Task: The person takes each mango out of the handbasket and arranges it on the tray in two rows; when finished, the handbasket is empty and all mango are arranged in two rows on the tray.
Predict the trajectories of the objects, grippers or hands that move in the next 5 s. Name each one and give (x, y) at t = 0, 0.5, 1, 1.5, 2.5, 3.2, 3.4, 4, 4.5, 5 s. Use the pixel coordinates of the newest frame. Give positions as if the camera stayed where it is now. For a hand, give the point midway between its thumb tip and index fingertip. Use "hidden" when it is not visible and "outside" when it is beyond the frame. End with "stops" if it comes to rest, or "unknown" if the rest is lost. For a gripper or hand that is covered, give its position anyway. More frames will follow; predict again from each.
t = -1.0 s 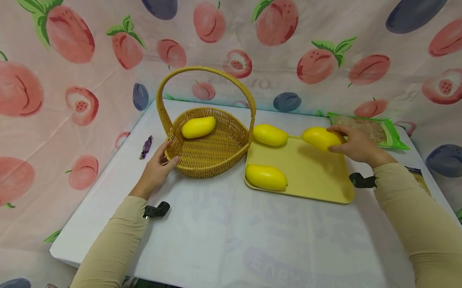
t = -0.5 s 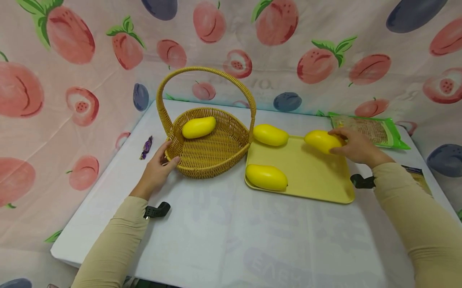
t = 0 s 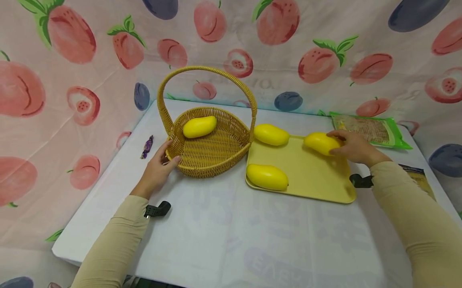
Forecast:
right hand: (328, 144) (327, 144) (329, 142) (329, 140) (333, 140) (336, 140) (336, 138) (319, 131) (296, 136) (271, 144)

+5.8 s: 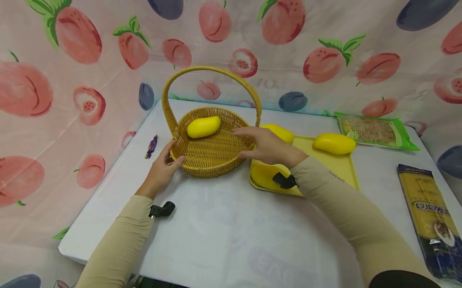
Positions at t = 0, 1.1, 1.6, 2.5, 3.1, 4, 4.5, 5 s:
yellow mango: (204, 127) (204, 127) (202, 128) (200, 130) (198, 129) (193, 136) (192, 136) (191, 140)
right hand: (236, 144) (209, 135) (211, 131) (212, 132) (212, 132) (202, 138) (197, 139) (193, 140)

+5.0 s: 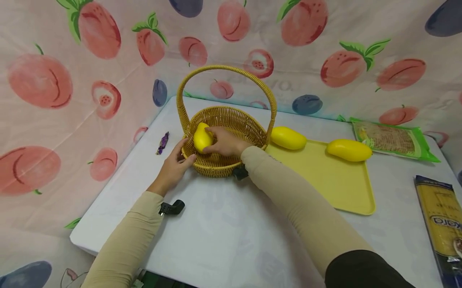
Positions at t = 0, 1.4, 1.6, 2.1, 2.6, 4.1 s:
yellow mango: (203, 138) (208, 137) (208, 141) (211, 140) (216, 138) (283, 150)
right hand: (205, 139) (208, 141) (209, 141) (214, 141) (221, 139) (291, 152)

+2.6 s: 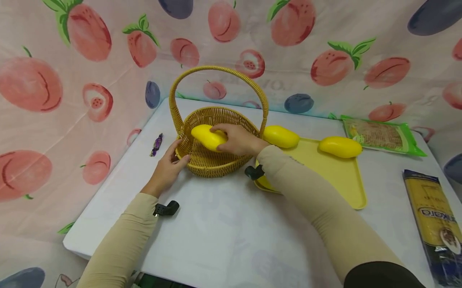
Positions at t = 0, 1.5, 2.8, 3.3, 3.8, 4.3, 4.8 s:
yellow mango: (209, 138) (275, 148) (336, 178) (341, 184) (344, 189) (344, 187) (346, 190)
right hand: (214, 139) (283, 150) (342, 180) (347, 185) (351, 190) (345, 185) (349, 189)

